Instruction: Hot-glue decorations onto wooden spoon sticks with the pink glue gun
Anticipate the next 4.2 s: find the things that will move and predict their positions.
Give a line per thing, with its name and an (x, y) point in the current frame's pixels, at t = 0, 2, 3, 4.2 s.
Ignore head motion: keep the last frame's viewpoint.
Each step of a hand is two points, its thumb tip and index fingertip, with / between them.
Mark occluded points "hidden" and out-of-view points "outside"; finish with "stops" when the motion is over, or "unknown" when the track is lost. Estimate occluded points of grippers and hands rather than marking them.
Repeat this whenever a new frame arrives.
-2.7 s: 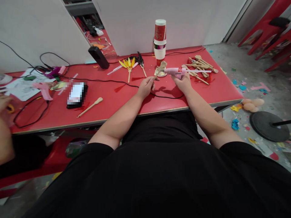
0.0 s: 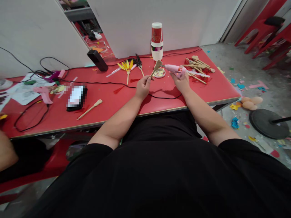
wooden spoon stick: (155, 70) (153, 69) (155, 70) (144, 72)
left hand: (152, 76)/(152, 82) (151, 75)/(152, 82) (152, 77)/(153, 82) (151, 84)/(150, 68)

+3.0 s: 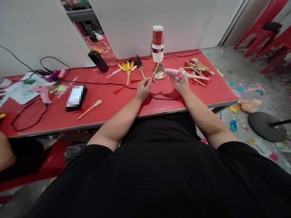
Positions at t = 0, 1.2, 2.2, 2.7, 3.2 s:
wooden spoon stick: (156, 72) (144, 73) (149, 76) (154, 78) (155, 79)
left hand: (153, 79)/(154, 84) (151, 85)/(150, 70) (151, 78)/(151, 81) (155, 77)/(156, 86) (155, 78)/(156, 88)

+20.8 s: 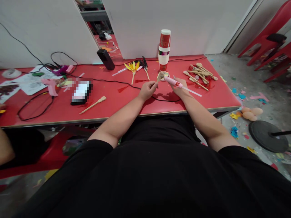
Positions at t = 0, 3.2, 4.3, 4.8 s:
right hand: (168, 82)/(169, 85) (168, 88)/(166, 83) stops

